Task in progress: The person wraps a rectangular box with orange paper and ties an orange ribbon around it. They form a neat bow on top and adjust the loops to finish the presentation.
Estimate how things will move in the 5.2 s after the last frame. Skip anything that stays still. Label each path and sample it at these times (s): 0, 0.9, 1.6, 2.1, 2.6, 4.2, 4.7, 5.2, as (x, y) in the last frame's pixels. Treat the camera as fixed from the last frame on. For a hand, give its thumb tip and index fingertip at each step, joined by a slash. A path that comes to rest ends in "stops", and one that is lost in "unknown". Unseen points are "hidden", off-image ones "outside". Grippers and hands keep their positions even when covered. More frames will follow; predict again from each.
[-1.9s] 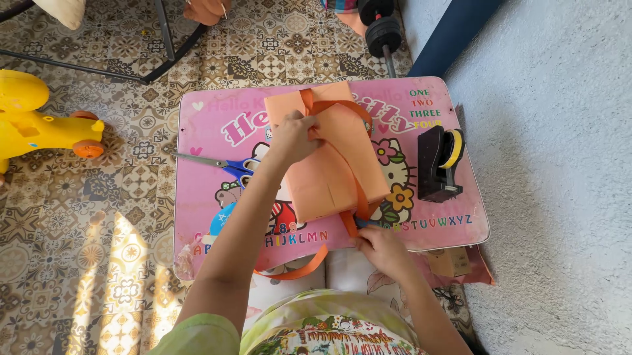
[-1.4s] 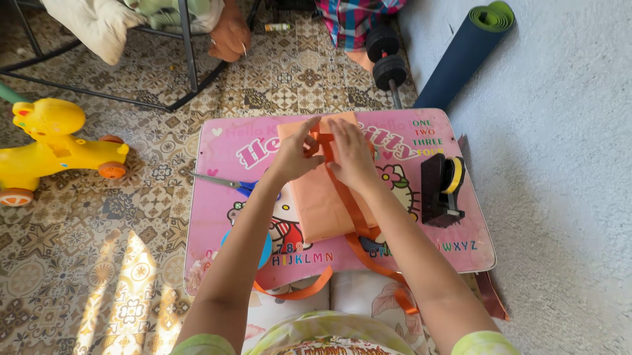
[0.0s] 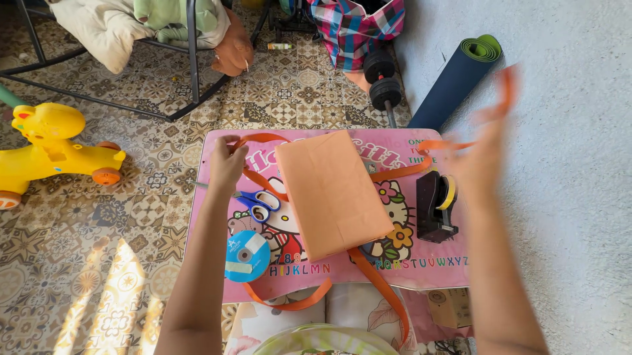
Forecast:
box wrapped in orange paper: (333, 193) (327, 200) (367, 191) (397, 170) (352, 185) (359, 210) stops
long orange ribbon: (400, 173) (388, 175) (306, 186) hidden hidden (479, 108) (387, 208) (382, 178)
left hand: (246, 144)/(240, 136) (285, 232)/(291, 207) (305, 218)/(306, 180) unknown
right hand: (457, 140)/(479, 118) (352, 200)/(355, 201) (413, 203)/(397, 190) (430, 183)/(419, 171) (380, 194)/(377, 183) unknown

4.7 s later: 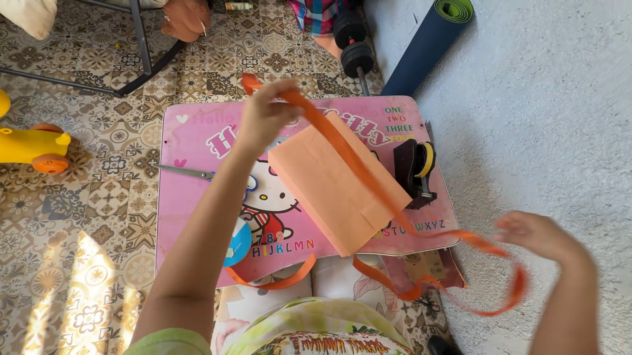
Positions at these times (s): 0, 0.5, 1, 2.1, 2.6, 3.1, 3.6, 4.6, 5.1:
box wrapped in orange paper: (339, 182) (339, 182) (339, 182) (349, 171) (338, 158) (330, 169) stops
long orange ribbon: (367, 179) (362, 149) (341, 178) (357, 168) (327, 163) (329, 185) (340, 209) (326, 186) (323, 173)
left hand: (298, 112)/(295, 83) (321, 105)/(331, 93) (273, 107)/(274, 104) (298, 126)/(310, 122) (328, 231)/(334, 228) (366, 278)/(367, 280) (354, 191)/(353, 187) (307, 105)/(304, 98) (305, 124)/(314, 102)
right hand: (499, 241)/(507, 227) (371, 176)/(371, 166) (382, 237)/(384, 233) (381, 224)/(366, 217) (355, 195)/(349, 194) (360, 245)/(355, 230) (374, 227)/(370, 231) (361, 271)/(365, 275) (324, 180)/(342, 171)

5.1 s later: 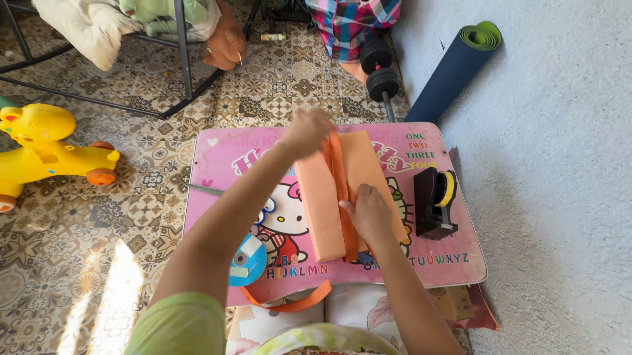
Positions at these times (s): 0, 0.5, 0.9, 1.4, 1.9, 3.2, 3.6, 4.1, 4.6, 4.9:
long orange ribbon: (342, 195) (342, 197) (344, 186) (340, 190) (325, 180) (344, 191) (343, 185) (323, 192) (328, 190) (333, 188)
left hand: (325, 148)/(335, 127) (328, 174)/(334, 173) (327, 167)/(329, 162) (326, 166)/(328, 163) (323, 159)/(325, 162) (330, 163)/(330, 155) (323, 149)/(326, 148) (321, 151)/(329, 146) (331, 164)/(335, 153) (330, 151)/(326, 144)
right hand: (342, 204)/(360, 196) (348, 192)/(359, 196) (358, 191)/(356, 198) (344, 206)/(343, 216) (284, 246)/(276, 251) (354, 241)/(346, 243) (385, 204)/(374, 208) (306, 251)/(299, 260) (312, 261)/(305, 270) (318, 263)/(311, 274)

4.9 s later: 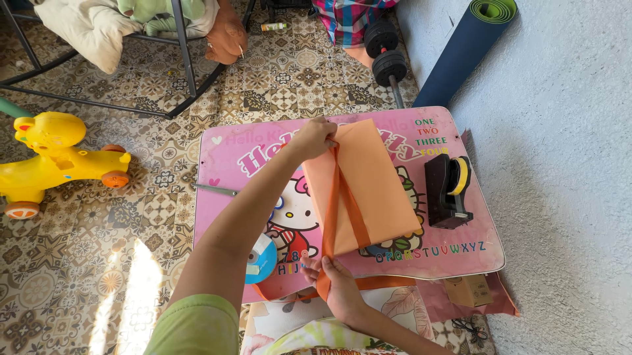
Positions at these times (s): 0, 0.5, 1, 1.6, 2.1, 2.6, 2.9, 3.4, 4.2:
box wrapped in orange paper: (359, 186) (360, 189) (365, 208) (365, 205) (361, 203) (364, 209) (357, 207) (359, 208) (363, 207)
long orange ribbon: (338, 181) (337, 180) (352, 207) (340, 195) (345, 201) (352, 208) (354, 208) (336, 206) (348, 194)
left hand: (333, 144)/(328, 136) (334, 144)/(320, 131) (331, 166)/(322, 170) (333, 163)/(316, 170) (326, 160)/(307, 171) (323, 164)/(307, 173) (307, 172)/(303, 178) (298, 192)/(306, 203) (297, 190)/(310, 197)
right hand: (326, 257)/(320, 269) (323, 247)/(309, 246) (334, 239)/(322, 234) (344, 306)/(337, 304) (383, 286)/(382, 280) (391, 287)/(385, 282) (405, 279)/(398, 275) (458, 289)/(444, 275) (355, 280)/(361, 248)

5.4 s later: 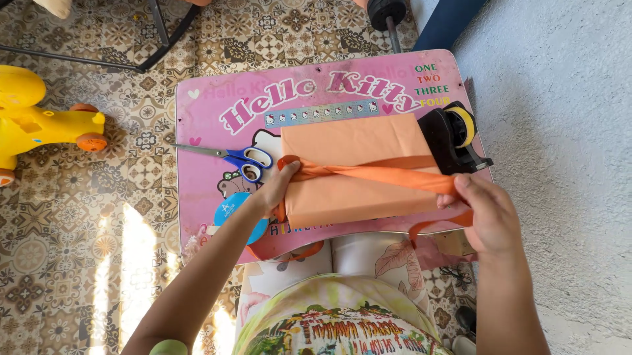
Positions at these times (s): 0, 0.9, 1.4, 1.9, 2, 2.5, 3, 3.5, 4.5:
long orange ribbon: (351, 172) (348, 186) (355, 182) (350, 181) (349, 182) (338, 191) (334, 184) (335, 183) (333, 179)
left hand: (296, 163)/(301, 164) (320, 122)/(316, 136) (322, 105)/(319, 117) (306, 114)/(304, 124) (318, 131)/(308, 135) (326, 193)/(327, 186) (321, 174)/(322, 174) (323, 180)/(325, 176) (322, 173)/(316, 168)
right hand: (458, 182)/(448, 194) (447, 231)/(437, 243) (364, 273)/(364, 280) (349, 279)/(349, 283) (348, 280)/(347, 282) (351, 273)/(355, 275) (383, 262)/(389, 265) (348, 190)/(350, 182) (349, 182)/(348, 189)

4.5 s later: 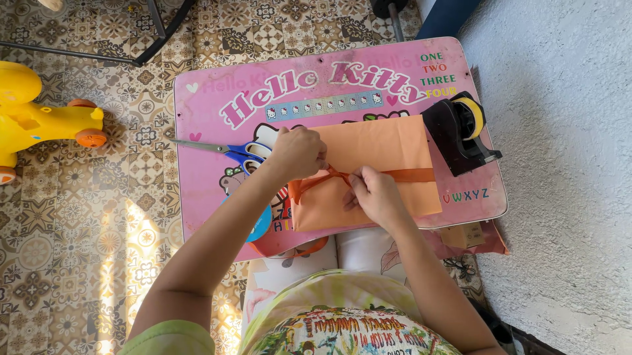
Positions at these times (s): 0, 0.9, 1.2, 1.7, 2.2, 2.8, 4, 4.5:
box wrapped in orange paper: (362, 173) (363, 171) (361, 174) (357, 179) (353, 170) (357, 239) (355, 169) (349, 251)
long orange ribbon: (335, 175) (344, 186) (343, 189) (341, 197) (334, 204) (320, 268) (325, 215) (318, 275)
left hand: (323, 169)/(317, 163) (330, 151)/(323, 128) (330, 149)/(317, 136) (327, 152)/(316, 142) (305, 151)/(327, 124) (283, 200)/(320, 163) (265, 163)/(297, 134) (308, 231)/(331, 180)
right hand: (351, 177)/(350, 184) (345, 237)/(333, 239) (345, 233)/(338, 237) (341, 241)/(336, 238) (341, 239)/(339, 228) (391, 225)/(369, 213) (388, 214)/(377, 211) (350, 117)/(330, 115)

